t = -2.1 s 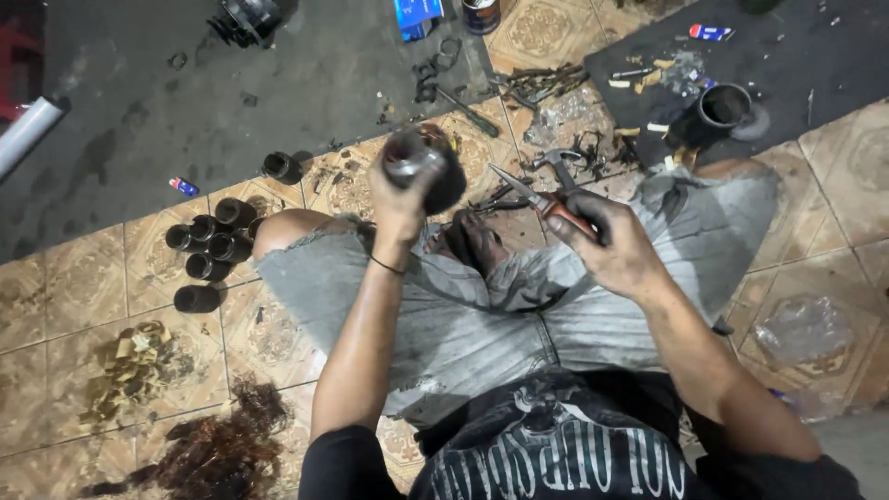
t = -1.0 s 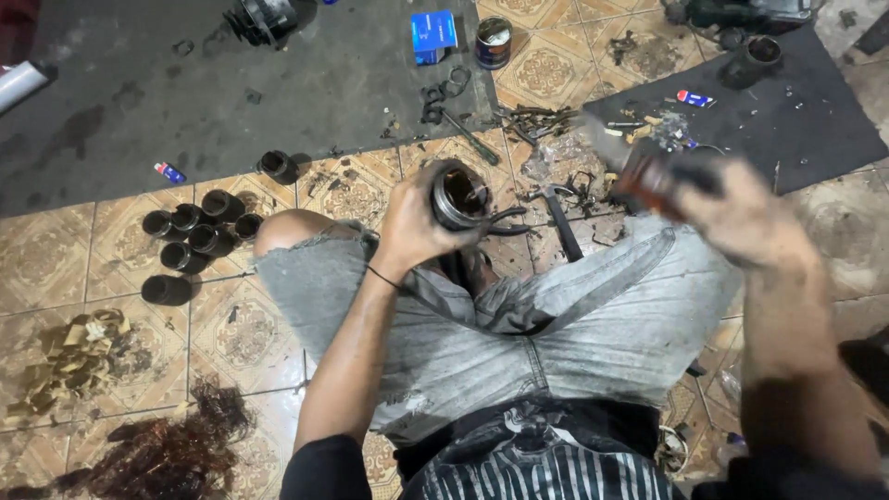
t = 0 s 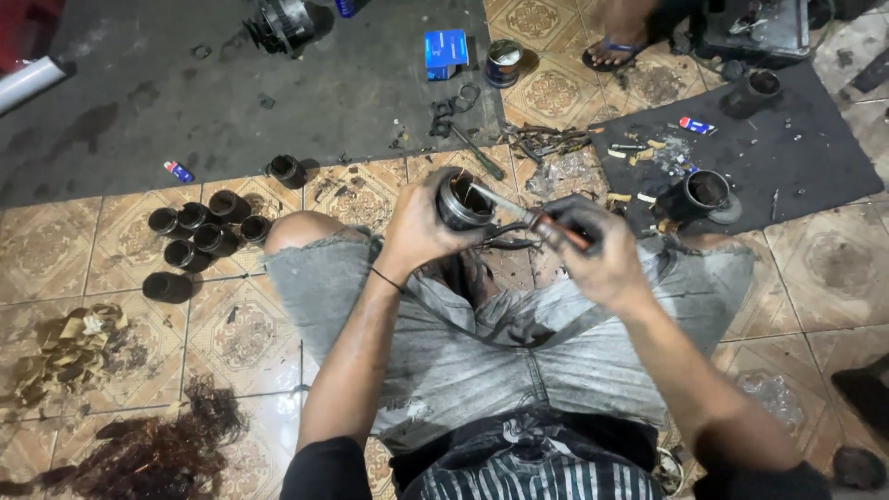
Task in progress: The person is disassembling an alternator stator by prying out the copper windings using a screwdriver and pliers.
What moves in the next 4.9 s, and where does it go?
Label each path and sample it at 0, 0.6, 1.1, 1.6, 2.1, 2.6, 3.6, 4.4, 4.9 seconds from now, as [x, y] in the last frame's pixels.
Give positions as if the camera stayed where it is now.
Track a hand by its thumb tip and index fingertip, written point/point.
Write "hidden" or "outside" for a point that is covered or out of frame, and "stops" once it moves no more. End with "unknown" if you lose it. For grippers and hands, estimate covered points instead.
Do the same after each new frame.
black cylindrical stator housing with copper windings: [463, 203] [460, 200] [459, 211] [456, 205] [461, 212] [475, 220] [464, 212] [446, 202] [459, 211]
needle-nose pliers with orange handles: [539, 221] [539, 242] [681, 84] [549, 242] [511, 227] [561, 191] [530, 243] [611, 226] [508, 230]
left hand: [486, 234]/[468, 180] [490, 234]/[470, 175] [478, 239]/[469, 192] [476, 233]/[464, 187] [481, 243]/[472, 199] [491, 251]/[478, 206] [485, 250]/[476, 180] [473, 236]/[457, 183] [482, 244]/[466, 183]
right hand: [545, 235]/[556, 245] [544, 262]/[552, 269] [684, 123]/[702, 102] [551, 255]/[558, 258] [511, 239]/[525, 246] [552, 209]/[558, 219] [536, 265]/[546, 249] [615, 232]/[609, 243] [510, 244]/[519, 247]

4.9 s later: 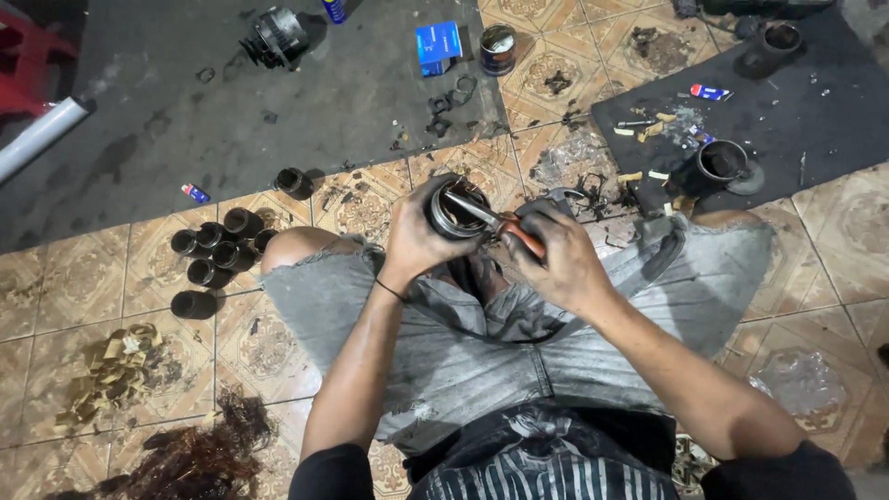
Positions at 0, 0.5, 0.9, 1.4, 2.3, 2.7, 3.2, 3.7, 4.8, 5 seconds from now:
needle-nose pliers with orange handles: [506, 226] [544, 186] [555, 235] [509, 236] [526, 228] [557, 209] [595, 208] [509, 234] stops
left hand: [481, 241]/[460, 183] [487, 249]/[473, 183] [475, 253]/[459, 179] [488, 250]/[469, 185] [486, 246]/[470, 187] [483, 250]/[470, 194] [483, 251]/[471, 195] stops
right hand: [508, 240]/[518, 242] [561, 192]/[566, 215] [570, 243]/[572, 255] [512, 248]/[526, 256] [533, 252]/[538, 250] [565, 207]/[568, 222] [599, 210]/[591, 214] [509, 246]/[524, 257] [518, 248]/[532, 255] [516, 245]/[528, 248]

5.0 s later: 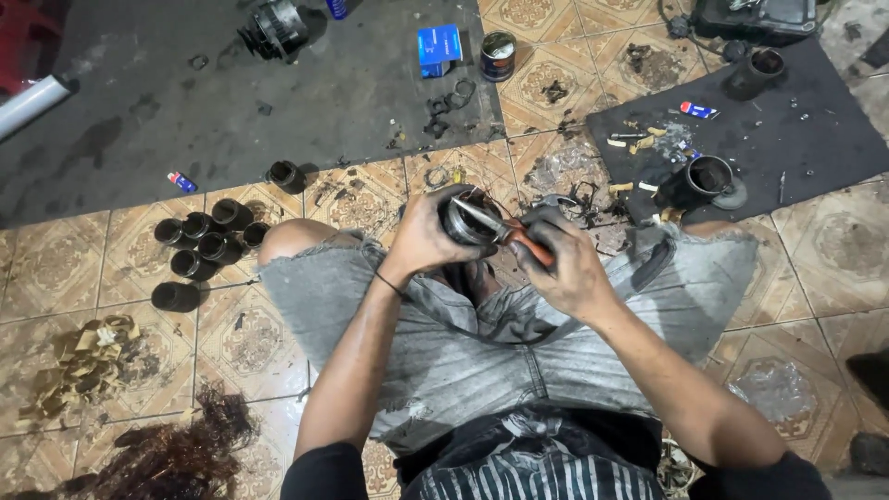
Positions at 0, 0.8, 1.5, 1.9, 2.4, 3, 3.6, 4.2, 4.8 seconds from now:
black cylindrical stator housing with copper windings: [469, 218] [465, 224] [456, 216] [448, 209] [435, 198] [452, 198] [459, 197] [461, 206] [456, 195]
needle-nose pliers with orange handles: [513, 233] [516, 245] [690, 171] [585, 247] [645, 269] [495, 245] [499, 235] [713, 162] [676, 170]
left hand: [488, 253]/[481, 195] [485, 267]/[478, 195] [472, 243]/[464, 178] [463, 242]/[455, 188] [461, 223]/[431, 176] [474, 224]/[442, 172] [479, 227]/[451, 170] [469, 239]/[462, 173] [473, 223]/[452, 165]
right hand: [519, 243]/[531, 247] [524, 266]/[530, 266] [722, 184]/[718, 167] [599, 249]/[586, 256] [661, 292]/[642, 267] [499, 265]/[505, 272] [502, 247]/[500, 260] [739, 161]/[729, 167] [697, 196]/[703, 168]

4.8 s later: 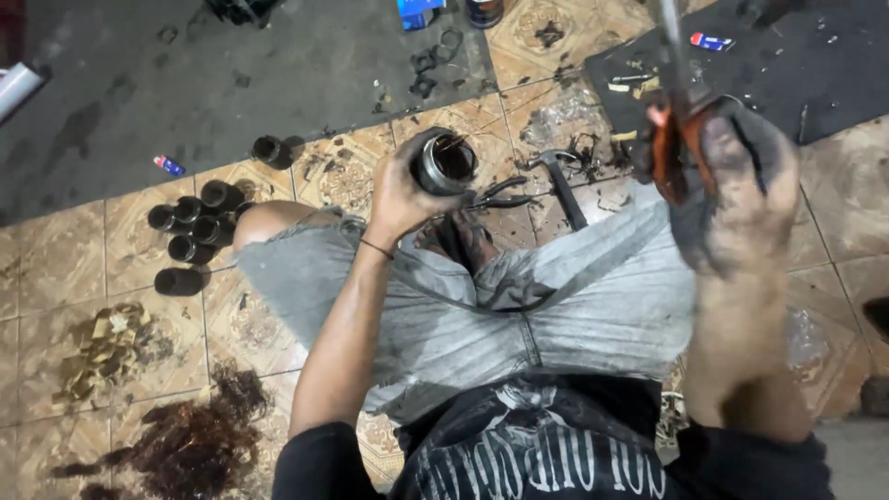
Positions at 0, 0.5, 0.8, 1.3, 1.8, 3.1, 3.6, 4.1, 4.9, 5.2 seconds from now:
black cylindrical stator housing with copper windings: [443, 164] [390, 149] [400, 151] [367, 146] [394, 146] [423, 160] [445, 167] [420, 159] [388, 162] [395, 156]
needle-nose pliers with orange handles: [679, 122] [480, 233] [458, 222] [469, 292] [500, 215] [533, 206] [685, 15] [573, 142] [493, 233] [493, 233]
left hand: [462, 192]/[436, 131] [341, 118]/[379, 122] [353, 119]/[388, 122] [319, 117]/[353, 120] [352, 115]/[381, 123] [459, 179]/[419, 137] [469, 205]/[442, 151] [458, 185]/[418, 136] [347, 128]/[385, 130] [348, 127]/[390, 133]
right hand: [702, 152]/[711, 118] [487, 241]/[498, 255] [471, 229]/[485, 243] [472, 316]/[475, 307] [508, 217]/[512, 219] [551, 217]/[552, 215] [725, 34]/[726, 19] unknown

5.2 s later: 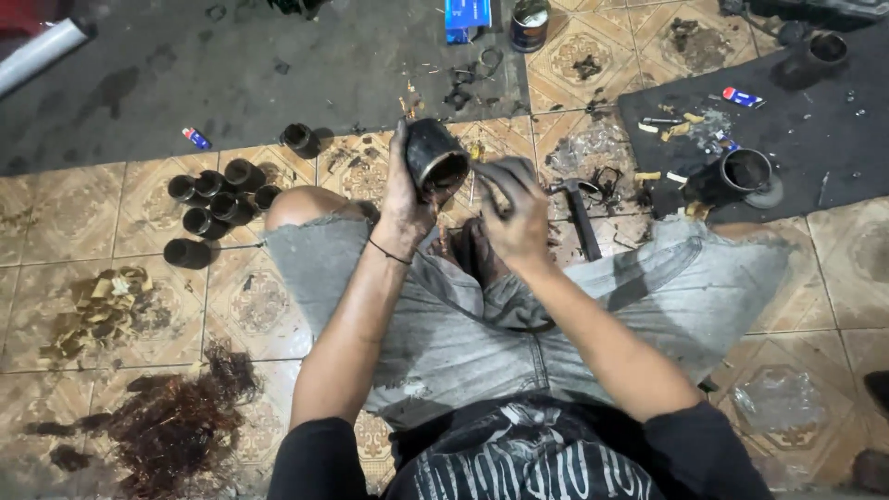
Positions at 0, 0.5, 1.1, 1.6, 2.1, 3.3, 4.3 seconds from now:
black cylindrical stator housing with copper windings: [435, 156] [434, 154] [438, 153] [449, 156] [483, 166] [488, 166] [490, 182]
left hand: [396, 119]/[432, 132] [391, 121]/[428, 133] [398, 119]/[435, 131] [446, 132]/[447, 132] [516, 196]/[480, 137] [513, 196]/[484, 135] [513, 193]/[497, 158]
right hand: [474, 188]/[467, 163] [484, 203]/[482, 192] [454, 178]/[457, 167] [524, 213]/[510, 178] [493, 161]/[507, 134] [736, 128]/[751, 68] [502, 155]/[504, 151]

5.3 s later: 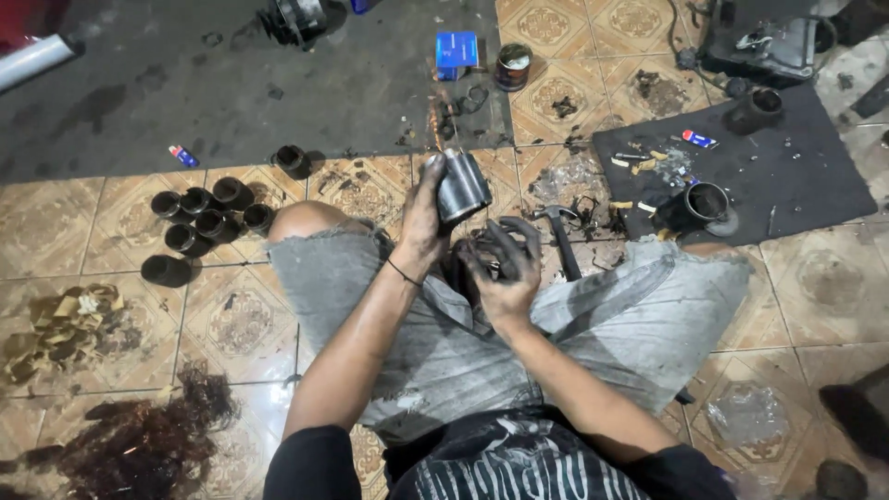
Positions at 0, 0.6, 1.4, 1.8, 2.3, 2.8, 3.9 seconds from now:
black cylindrical stator housing with copper windings: [458, 186] [460, 183] [431, 181] [432, 182] [437, 178] [468, 195] [468, 196]
left hand: [440, 156]/[451, 172] [440, 155]/[450, 168] [390, 150]/[433, 160] [391, 148]/[427, 161] [399, 146]/[433, 161] [495, 193]/[470, 169] [495, 223]/[457, 159]
right hand: [462, 254]/[489, 224] [458, 223]/[458, 217] [455, 205]/[457, 189] [447, 224]/[446, 190] [435, 212]/[436, 190] [494, 157]/[493, 150] [496, 187]/[491, 192]

